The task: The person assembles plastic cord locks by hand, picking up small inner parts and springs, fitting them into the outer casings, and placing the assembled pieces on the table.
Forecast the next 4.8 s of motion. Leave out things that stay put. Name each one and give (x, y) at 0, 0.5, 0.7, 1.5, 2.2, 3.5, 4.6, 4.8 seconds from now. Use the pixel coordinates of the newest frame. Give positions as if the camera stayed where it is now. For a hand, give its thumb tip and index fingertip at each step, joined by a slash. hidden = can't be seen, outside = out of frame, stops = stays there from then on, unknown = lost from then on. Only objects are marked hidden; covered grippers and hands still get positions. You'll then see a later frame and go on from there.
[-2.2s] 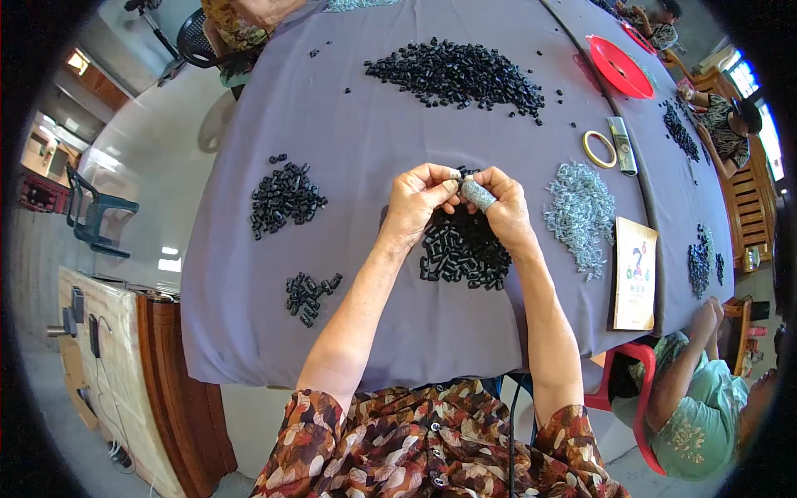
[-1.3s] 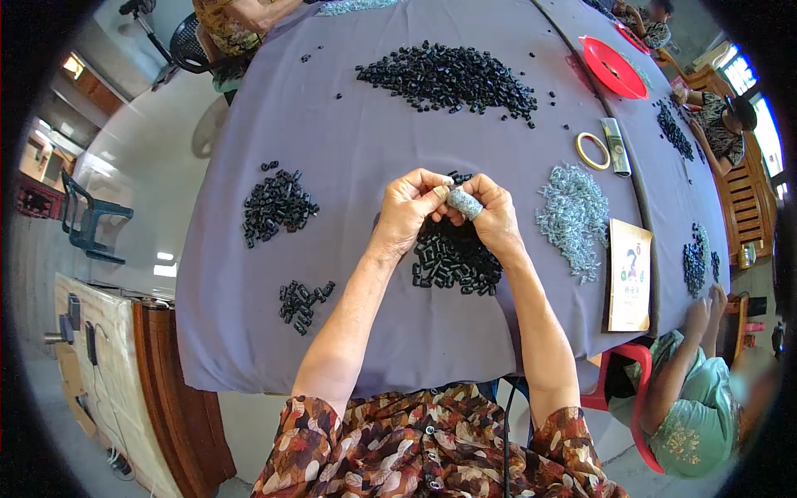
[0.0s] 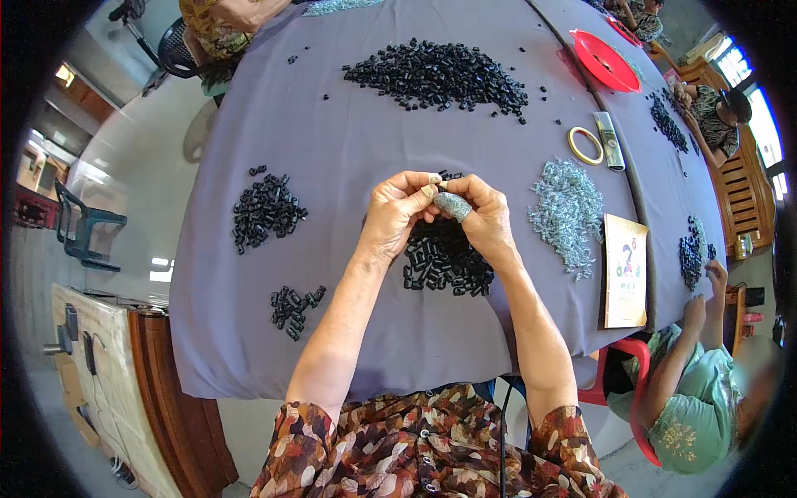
black plastic cord lock: (441, 187) (443, 184) (441, 186) (440, 189) (447, 191) hidden (459, 203) (455, 200)
left hand: (432, 185)/(436, 179) (436, 186)/(440, 186) (437, 185)/(438, 187) (445, 183)/(446, 189) (443, 188)/(444, 189) (440, 203)/(444, 194) (450, 200)/(458, 197) (450, 198)/(456, 199)
right hand: (445, 197)/(444, 190) (454, 201)/(451, 192) (450, 201)/(450, 191) (449, 192)/(454, 199) (458, 186)/(456, 206) (453, 188)/(454, 205) (473, 193)/(466, 207) (480, 190)/(472, 197)

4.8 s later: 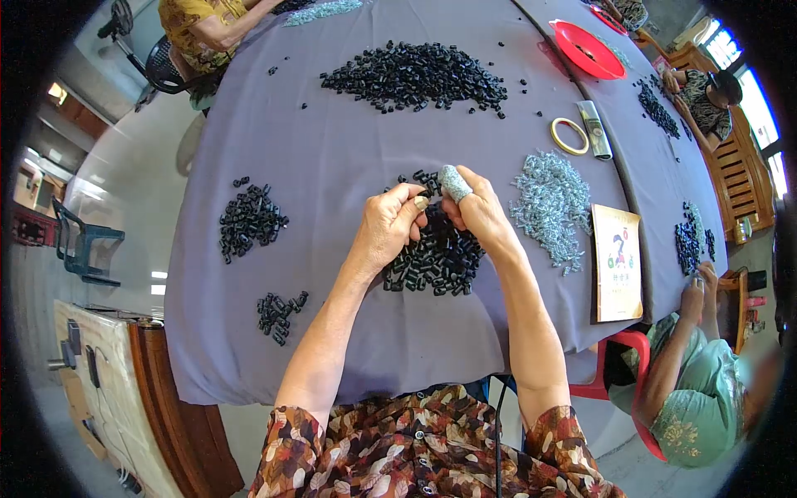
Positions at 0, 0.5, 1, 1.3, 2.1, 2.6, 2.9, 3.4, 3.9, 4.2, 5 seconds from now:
left hand: (422, 198)/(429, 198) (416, 197)/(424, 200) (436, 216)/(434, 212) (429, 205)/(428, 206) (429, 204)/(428, 206) (395, 185)/(395, 187) (393, 185)/(394, 184) (385, 178)/(388, 178) (361, 170)/(362, 169) (367, 181)/(369, 170) (384, 191)/(386, 186)
right hand: (453, 187)/(446, 195) (434, 196)/(430, 193) (443, 199)/(439, 200) (530, 182)/(523, 179) (525, 158)/(520, 148) (503, 173)/(500, 163) (533, 178)/(531, 166) (519, 207)/(519, 201) (510, 198)/(510, 189) (479, 177)/(477, 165) (464, 205)/(446, 188)

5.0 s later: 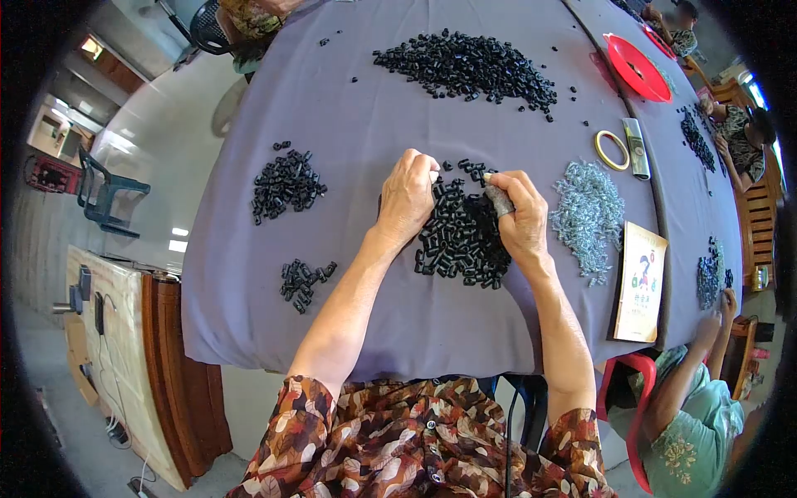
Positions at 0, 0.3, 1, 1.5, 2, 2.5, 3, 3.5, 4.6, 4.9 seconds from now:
left hand: (430, 174)/(433, 169) (456, 174)/(460, 171) (470, 190)/(475, 186) (472, 186)/(477, 183) (432, 158)/(439, 149) (424, 156)/(429, 148) (428, 158)/(432, 149) (429, 157)/(433, 149) (466, 182)/(471, 173) (467, 180)/(469, 174)
right hand: (507, 199)/(493, 179) (501, 197)/(495, 178) (506, 208)/(493, 183) (492, 202)/(489, 188) (529, 180)/(525, 166) (508, 194)/(494, 178) (471, 183)/(455, 178) (489, 179)/(480, 162) (487, 179)/(484, 166) (483, 179)/(479, 172)

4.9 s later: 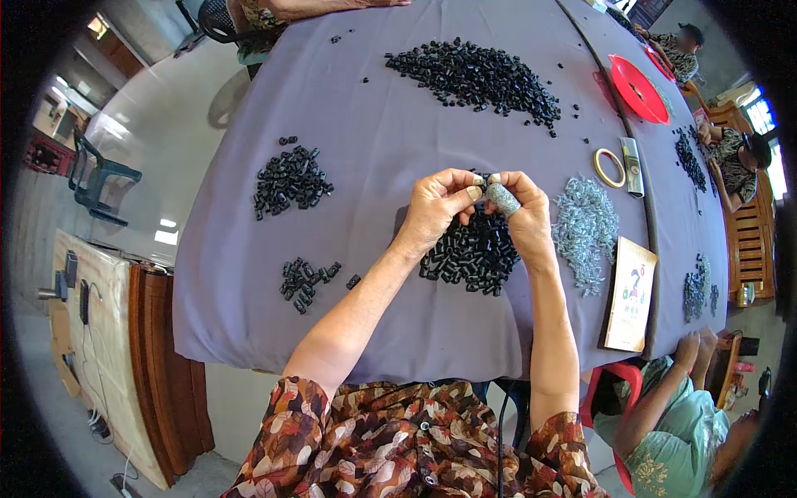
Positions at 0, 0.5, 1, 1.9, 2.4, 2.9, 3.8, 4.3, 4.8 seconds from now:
small black plastic cord lock part: (483, 187) (482, 188) (482, 190) (483, 199) (486, 200) (484, 201) (484, 204) (487, 202) (492, 205)
left hand: (478, 189)/(480, 184) (477, 189)/(479, 185) (477, 192)/(481, 190) (479, 200)/(483, 197) (480, 200)/(483, 197) (480, 201)/(483, 200) (484, 204)/(487, 201) (482, 204)/(486, 203) (490, 203)/(492, 201)
right hand: (492, 190)/(489, 182) (488, 192)/(486, 184) (488, 196)/(488, 196) (486, 199)/(492, 204) (489, 201)/(493, 204) (486, 202)/(495, 207) (487, 204)/(498, 208) (483, 206)/(500, 211) (493, 202)/(500, 207)

